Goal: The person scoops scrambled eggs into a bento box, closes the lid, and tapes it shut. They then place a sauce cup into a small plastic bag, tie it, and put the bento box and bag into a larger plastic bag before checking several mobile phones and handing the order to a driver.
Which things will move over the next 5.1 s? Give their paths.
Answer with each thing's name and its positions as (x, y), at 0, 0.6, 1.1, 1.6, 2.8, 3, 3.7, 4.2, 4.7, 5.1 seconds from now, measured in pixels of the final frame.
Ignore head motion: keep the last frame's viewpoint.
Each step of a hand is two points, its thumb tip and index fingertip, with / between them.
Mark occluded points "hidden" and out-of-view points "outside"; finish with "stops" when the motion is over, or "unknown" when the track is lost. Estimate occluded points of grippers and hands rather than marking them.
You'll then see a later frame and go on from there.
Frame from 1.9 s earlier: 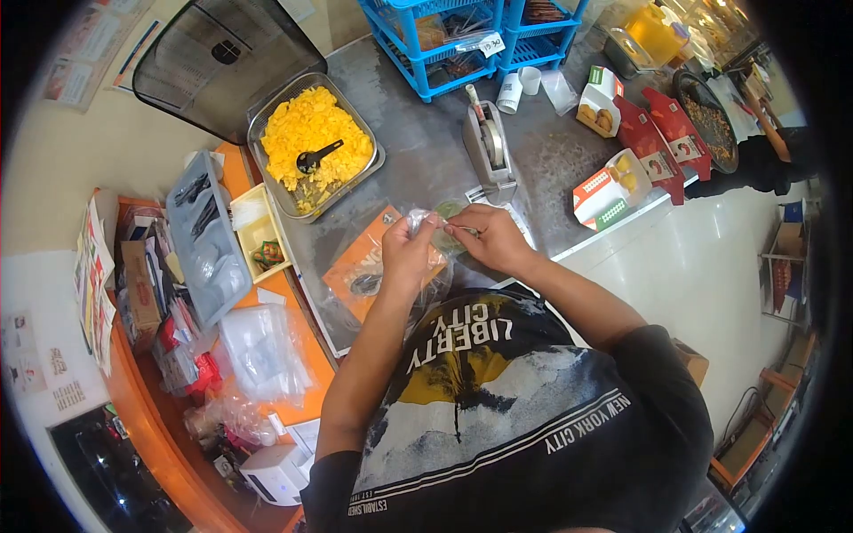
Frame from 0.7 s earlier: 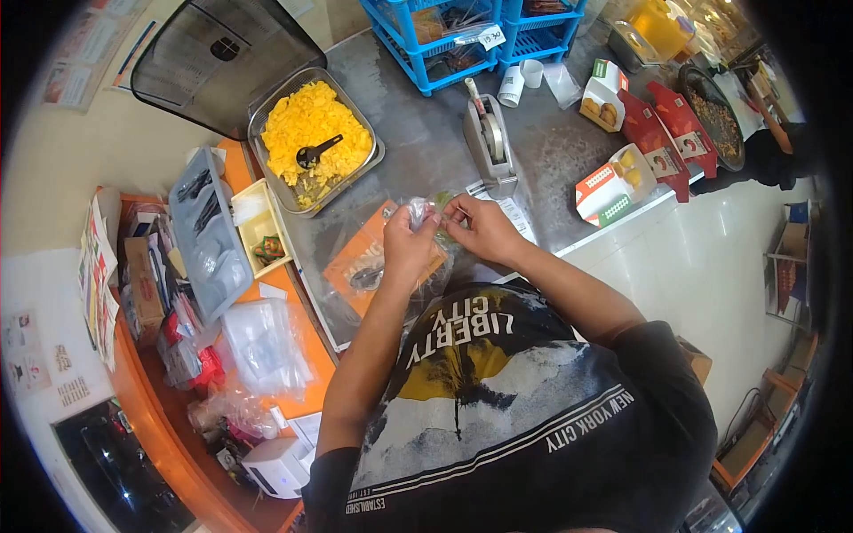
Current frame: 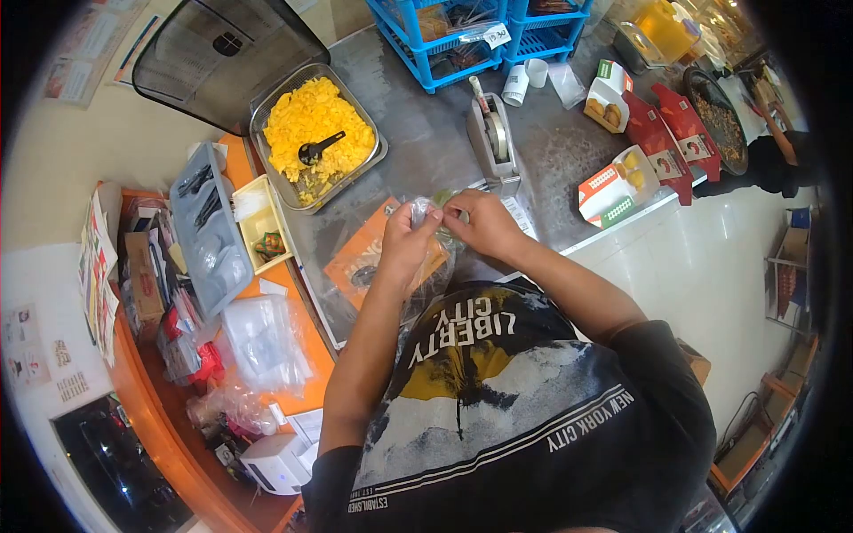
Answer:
green sauce cup in small plastic bag: (449, 217) (460, 225) (460, 223) (444, 218) (450, 226) (454, 231) (473, 215) (501, 222) (489, 241) (486, 243)
left hand: (438, 211)/(438, 213) (451, 214)/(441, 213) (447, 200)/(448, 200) (427, 209)/(422, 203) (427, 211)/(422, 209) (425, 207)/(423, 209) (486, 241)/(481, 221) (511, 226)/(505, 221) (483, 220)/(482, 225) (483, 216)/(476, 209)
right hand: (447, 220)/(448, 212) (457, 196)/(462, 206) (450, 212)/(453, 217) (440, 226)/(438, 213) (439, 217)/(437, 210) (439, 215)/(437, 212) (491, 226)/(486, 221) (517, 217)/(509, 213) (491, 206)/(483, 203) (482, 206)/(479, 208)

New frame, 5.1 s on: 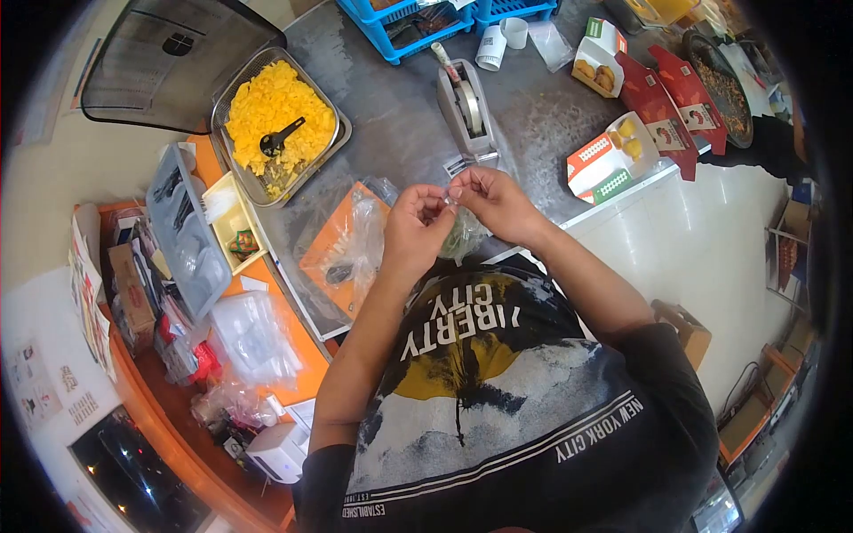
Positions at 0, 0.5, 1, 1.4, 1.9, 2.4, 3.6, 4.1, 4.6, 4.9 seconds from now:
left hand: (452, 205)/(445, 197) (443, 202)/(447, 205) (449, 200)/(448, 209) (447, 194)/(447, 205) (449, 205)/(448, 202) (445, 203)/(440, 193) (450, 209)/(447, 204) (451, 202)/(449, 200) (450, 203)/(448, 201) (434, 204)/(434, 202)
right hand: (452, 193)/(449, 194) (464, 214)/(464, 204) (457, 220)/(461, 204) (458, 215)/(461, 204) (458, 212)/(456, 212) (463, 202)/(454, 204) (456, 213)/(453, 208) (457, 209)/(456, 208) (457, 208)/(455, 209) (463, 203)/(468, 205)

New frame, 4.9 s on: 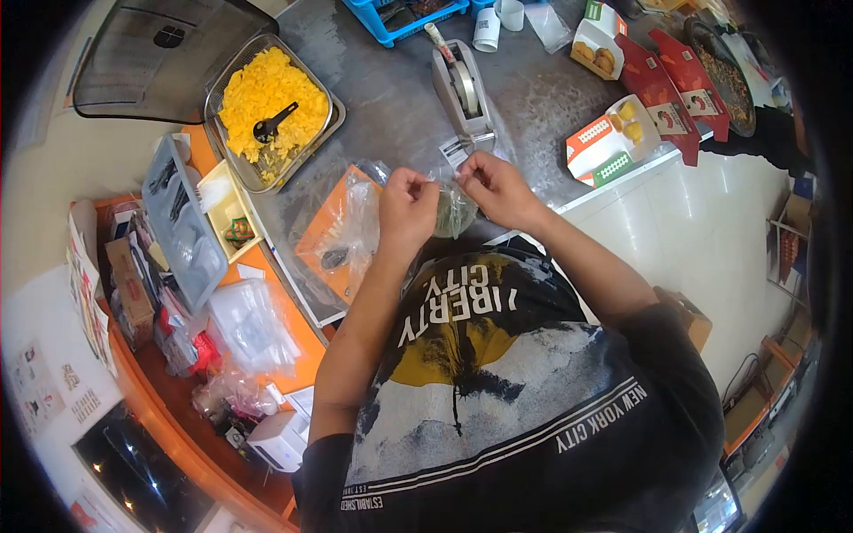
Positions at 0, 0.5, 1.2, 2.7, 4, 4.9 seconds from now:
green sauce cup in small plastic bag: (453, 211) (461, 205) (457, 202) (438, 202) (428, 202) (421, 213)
left hand: (429, 186)/(430, 184) (446, 222)/(457, 185) (442, 213)/(444, 208) (406, 185)/(415, 193) (383, 256)/(364, 233) (379, 203)/(397, 192)
right hand: (459, 184)/(465, 186) (497, 191)/(485, 172) (531, 216)/(534, 207) (456, 196)/(462, 179) (433, 190)/(433, 188) (407, 212)/(410, 200)

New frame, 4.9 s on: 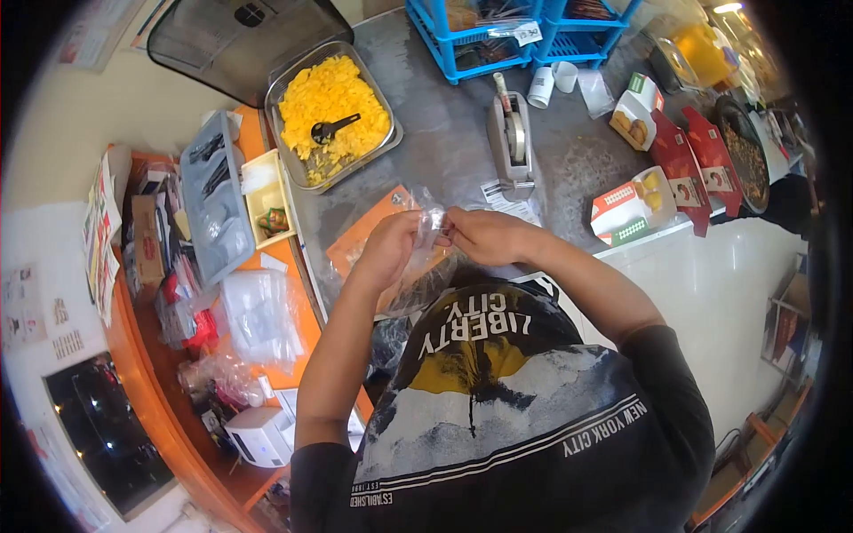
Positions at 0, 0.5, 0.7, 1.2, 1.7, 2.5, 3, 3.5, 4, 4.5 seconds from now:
white printed order receipt: (513, 205) (513, 205) (513, 205) (513, 205) (513, 205) (513, 205) (513, 205) (513, 205) (513, 205) (546, 260)
left hand: (428, 223)/(445, 217) (436, 238)/(437, 233) (428, 237)/(427, 236) (444, 217)/(438, 219) (435, 211)/(434, 208) (439, 219)/(437, 211) (443, 214)/(446, 214) (427, 201)/(426, 208) (421, 203)/(419, 204) (519, 237)/(533, 254)
right hand: (451, 236)/(452, 227) (455, 244)/(455, 235) (469, 242)/(463, 225) (463, 244)/(456, 233) (453, 221)/(443, 226) (447, 213)/(450, 223) (445, 217)/(451, 213) (458, 222)/(459, 218) (481, 228)/(488, 217) (543, 247)/(544, 220)

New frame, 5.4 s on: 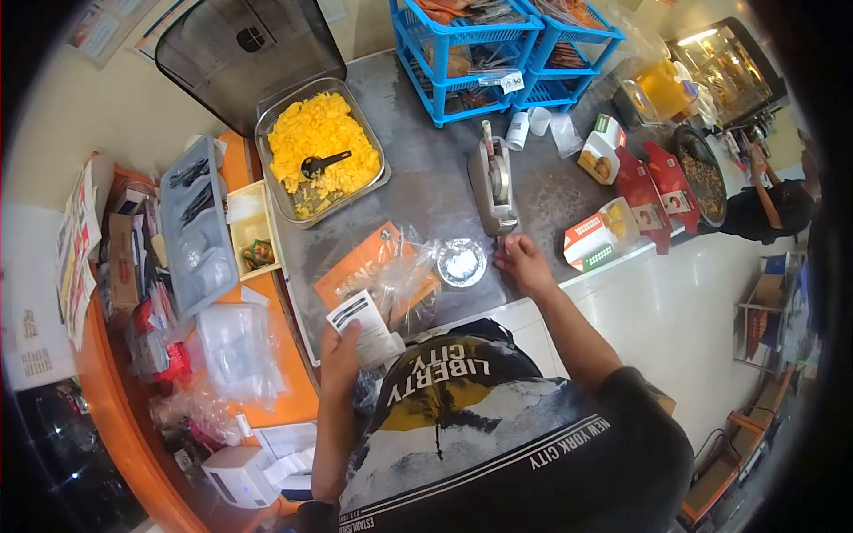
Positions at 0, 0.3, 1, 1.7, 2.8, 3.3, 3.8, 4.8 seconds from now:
orange bento box in clear plastic bag: (376, 276) (376, 276) (376, 276) (377, 278) (99, 442) (102, 439) (103, 435) (106, 428)
green sauce cup in small plastic bag: (461, 263) (461, 263) (461, 263) (447, 285) (104, 438) (108, 411) (110, 421) (116, 442)
white printed order receipt: (365, 329) (345, 339) (366, 348) (354, 355) hidden hidden hidden hidden
left hand: (357, 320)/(359, 307) (338, 333)/(341, 324) (376, 345)/(384, 344) (377, 404)/(371, 398) outside outside outside outside
right hand: (508, 239)/(505, 243) (494, 269)/(490, 266) (351, 309)/(354, 289) (414, 277)/(406, 270) unknown

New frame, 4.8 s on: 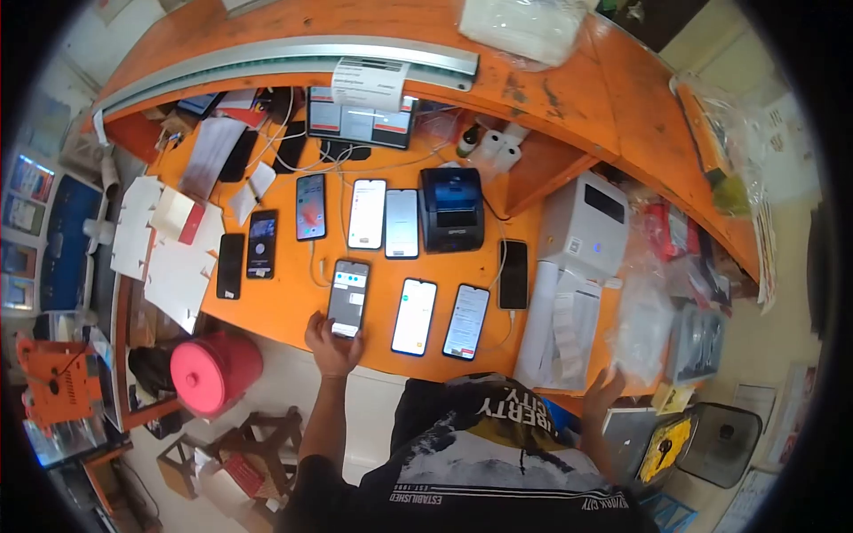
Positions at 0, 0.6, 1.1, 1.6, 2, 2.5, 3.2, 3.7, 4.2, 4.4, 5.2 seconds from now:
orange bento box in clear plastic bag: (710, 136) (710, 136) (710, 136) (710, 136) (710, 136) (710, 136) (710, 136) (710, 136) (710, 136) (710, 136) (698, 108)
green sauce cup in small plastic bag: (732, 195) (732, 195) (732, 195) (732, 195) (732, 195) (732, 195) (732, 195) (732, 195) (732, 195) (732, 195) (722, 167)
left hand: (356, 333)/(329, 319) (332, 306)/(309, 296) (352, 162)/(332, 145) (367, 131)/(348, 110) (351, 141)/(325, 124) (354, 136)/(323, 116) (354, 175)/(324, 153) (376, 153)/(342, 133) (451, 181)/(448, 176) (613, 199)/(618, 186) (646, 151)/(634, 110)
right hand: (604, 371)/(619, 365) (553, 411)/(555, 412) (557, 406)/(558, 408) (549, 413)/(545, 416) (546, 412)/(542, 415) (545, 409)/(544, 411) (542, 414)/(543, 416) (544, 410)/(544, 410) (645, 354)/(642, 347) (728, 259)/(747, 263) (710, 173)/(730, 155)

